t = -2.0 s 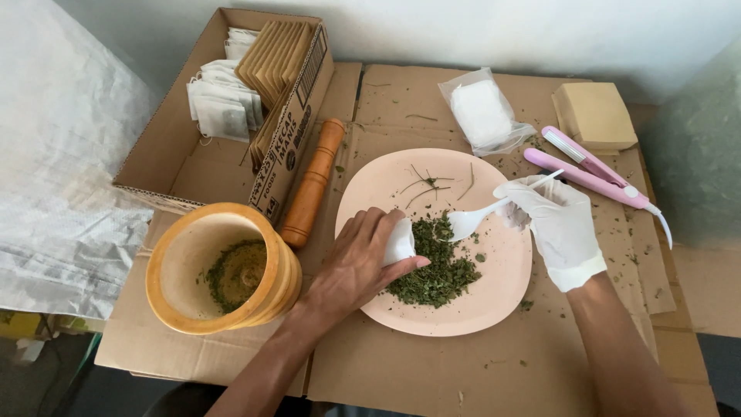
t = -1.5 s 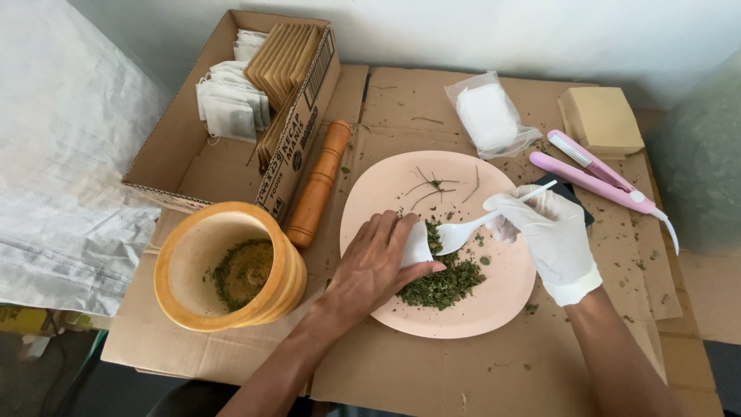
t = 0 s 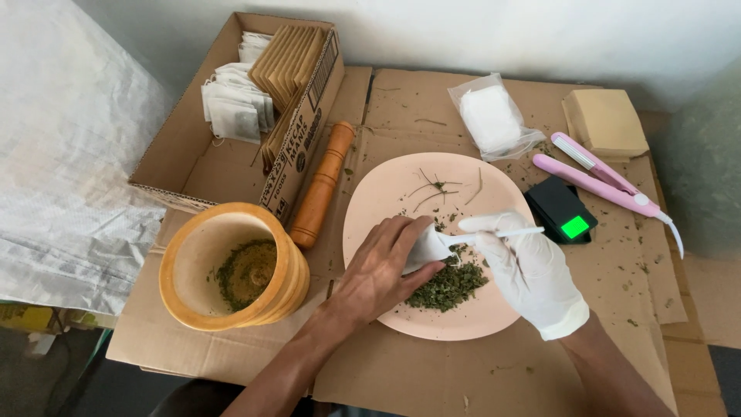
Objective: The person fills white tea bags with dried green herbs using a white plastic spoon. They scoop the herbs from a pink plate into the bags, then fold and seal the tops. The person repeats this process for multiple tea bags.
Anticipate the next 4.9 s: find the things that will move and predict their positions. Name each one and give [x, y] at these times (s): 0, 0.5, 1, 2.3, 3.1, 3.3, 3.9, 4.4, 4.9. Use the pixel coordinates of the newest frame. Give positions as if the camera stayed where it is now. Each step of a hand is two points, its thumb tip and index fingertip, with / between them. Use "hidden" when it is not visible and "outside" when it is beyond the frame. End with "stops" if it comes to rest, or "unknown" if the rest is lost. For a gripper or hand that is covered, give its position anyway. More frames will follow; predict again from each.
white plastic spoon: [477, 237] [495, 218] [488, 207] [500, 211] [492, 232] [488, 239] [483, 247] [508, 209] [484, 228]
white tea bag: [426, 248] [419, 235] [406, 234] [421, 241] [436, 244] [436, 243] [432, 237] [419, 234] [418, 235]
left hand: [436, 267]/[432, 221] [423, 253]/[419, 203] [417, 258]/[402, 205] [421, 263]/[423, 213] [435, 266]/[436, 218] [433, 266]/[434, 219] [432, 263]/[429, 215] [418, 252]/[418, 209] [416, 255]/[418, 213]
right hand: [479, 235]/[472, 225] [515, 213]/[496, 211] [499, 200]/[495, 196] [525, 198]/[513, 217] [502, 223]/[491, 219] [500, 231]/[484, 224] [501, 254]/[487, 240] [531, 195]/[511, 199] [498, 211]/[487, 220]

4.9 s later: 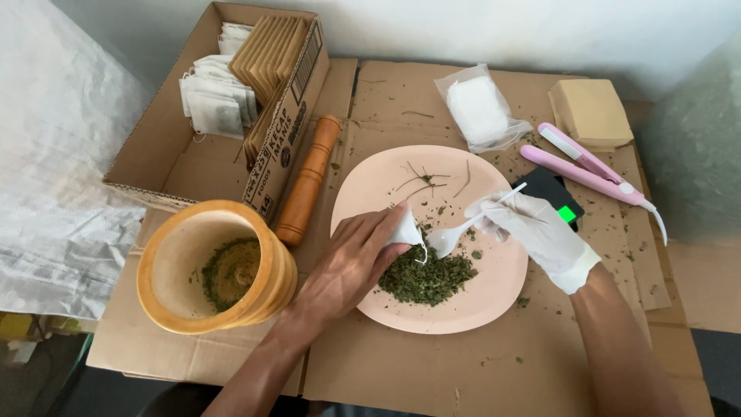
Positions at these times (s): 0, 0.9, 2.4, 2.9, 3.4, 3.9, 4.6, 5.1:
white plastic spoon: [472, 221] [488, 204] [464, 246] [506, 208] [472, 224] [507, 210] [476, 217] [495, 204]
white tea bag: [406, 229] [407, 232] [411, 226] [405, 220] [393, 218] [393, 221] [395, 223] [400, 224]
left hand: [405, 250]/[406, 208] [407, 255]/[409, 210] [411, 247]/[409, 203] [402, 243]/[402, 200] [394, 237]/[389, 199] [396, 239]/[389, 200] [394, 244]/[391, 201] [398, 246]/[396, 202]
right hand: [486, 203]/[475, 213] [513, 188]/[497, 193] [487, 258]/[462, 244] [532, 197]/[504, 202] [481, 215]/[471, 225] [511, 193]/[499, 200] [493, 200]/[470, 213] [520, 185]/[497, 196]

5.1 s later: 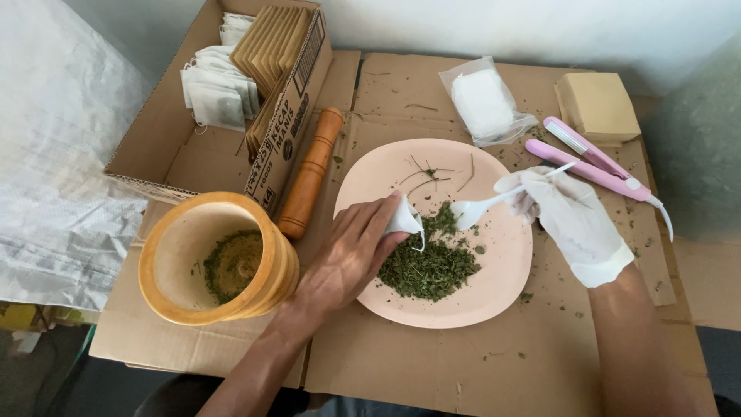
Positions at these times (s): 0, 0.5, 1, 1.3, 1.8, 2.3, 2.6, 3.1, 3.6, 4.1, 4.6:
white plastic spoon: [500, 198] [497, 196] [478, 214] [468, 221] [489, 230] [500, 218] [514, 214] [485, 215] [497, 211] [517, 205] [508, 213]
white tea bag: [404, 218] [417, 227] [423, 233] [424, 233] [421, 231] [416, 223] [411, 220] [420, 226] [420, 224] [415, 223] [412, 227]
left hand: [402, 240]/[400, 196] [416, 248]/[413, 205] [424, 253]/[417, 209] [425, 254]/[422, 212] [422, 249]/[418, 208] [419, 244]/[413, 202] [412, 240]/[408, 198] [416, 242]/[415, 206] [419, 245]/[415, 202] [413, 243]/[409, 199] [411, 247]/[408, 206]
right hand: [526, 178]/[502, 190] [532, 181]/[504, 187] [507, 211]/[492, 205] [479, 215]/[462, 213] [510, 225]/[482, 222] [531, 220]/[503, 213] [551, 205]/[518, 200] [506, 203]/[481, 202] [520, 211]/[490, 202] [545, 175]/[518, 198] [518, 182]/[500, 203]

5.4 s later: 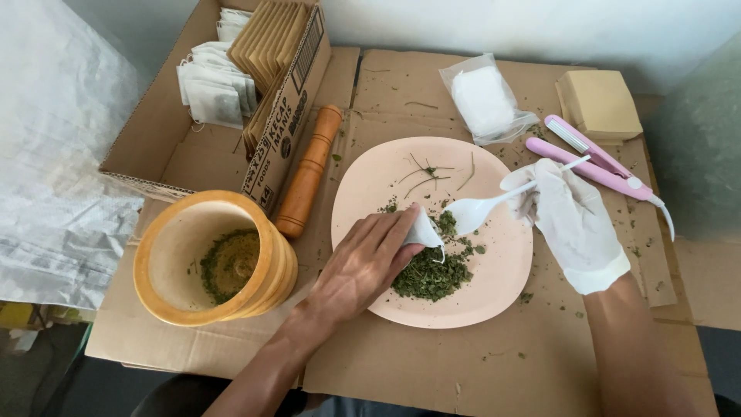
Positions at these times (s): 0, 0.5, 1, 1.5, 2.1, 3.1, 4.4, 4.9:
white plastic spoon: [507, 195] [497, 223] [494, 221] [533, 193] [490, 251] [518, 263] stops
white tea bag: [423, 231] [430, 235] [420, 230] [407, 227] [401, 227] [434, 229] [449, 241] [438, 230]
left hand: [423, 250]/[418, 208] [429, 250]/[425, 211] [415, 241]/[415, 198] [398, 231]/[405, 192] [404, 229]/[400, 188] [409, 224]/[411, 218] [417, 239]/[422, 225] [415, 238]/[420, 226]
right hand: [542, 170]/[508, 187] [520, 214]/[487, 214] [522, 223]/[489, 213] [566, 171]/[529, 187] [550, 260]/[558, 240] [443, 229]/[445, 205] [437, 253]/[429, 229] [432, 258]/[424, 234]

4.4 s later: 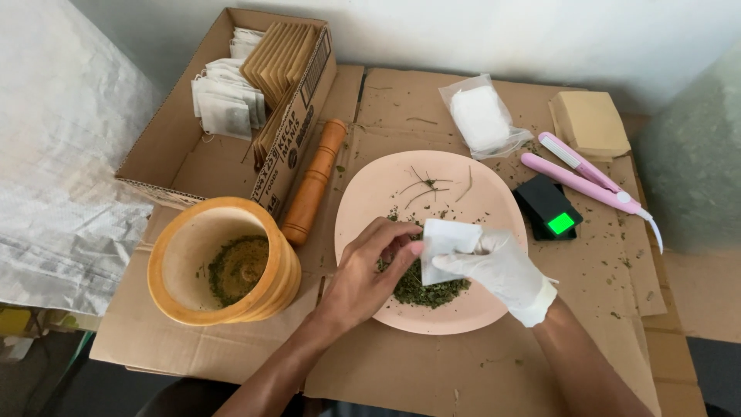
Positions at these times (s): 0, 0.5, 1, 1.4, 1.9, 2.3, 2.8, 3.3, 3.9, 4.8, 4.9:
white tea bag: [447, 249] [437, 239] [448, 250] [441, 243] [438, 244] [441, 247] [444, 256] [432, 259] [434, 262] [422, 263] [424, 276]
left hand: [417, 246]/[421, 233] [415, 246]/[419, 234] [422, 252]/[423, 236] [418, 253]/[420, 239] [412, 253]/[418, 249] [415, 253]/[421, 249] [420, 255]/[425, 251] [418, 250]/[422, 253] [419, 251]/[426, 256] [426, 272]/[430, 274] [429, 270]/[433, 277]
right hand: [435, 261]/[428, 238] [430, 266]/[423, 243] [432, 267]/[430, 249] [423, 269]/[419, 250] [428, 254]/[422, 241] [426, 258]/[418, 253] [419, 264]/[416, 248] [445, 246]/[446, 250] [444, 251]/[444, 242] [432, 262]/[427, 240] [431, 260]/[426, 239]

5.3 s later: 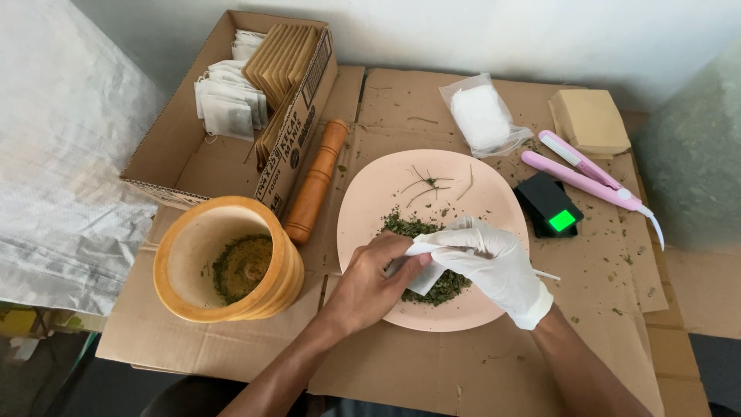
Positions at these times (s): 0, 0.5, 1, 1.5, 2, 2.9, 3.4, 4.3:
white tea bag: [421, 266] [433, 239] [434, 241] [437, 237] [452, 241] [479, 222] [554, 189] [549, 189]
left hand: [419, 262]/[424, 263] [422, 263]/[421, 261] [421, 253]/[423, 246] [420, 255]/[421, 240] [419, 248]/[417, 238] [424, 261]/[423, 236] [448, 254]/[452, 234] [437, 254]/[443, 241]
right hand: [428, 253]/[427, 232] [453, 235]/[451, 221] [434, 251]/[424, 247] [418, 246]/[416, 245] [431, 252]/[427, 237] [491, 203]/[502, 187] [590, 182]/[614, 190] [574, 178]/[576, 151]

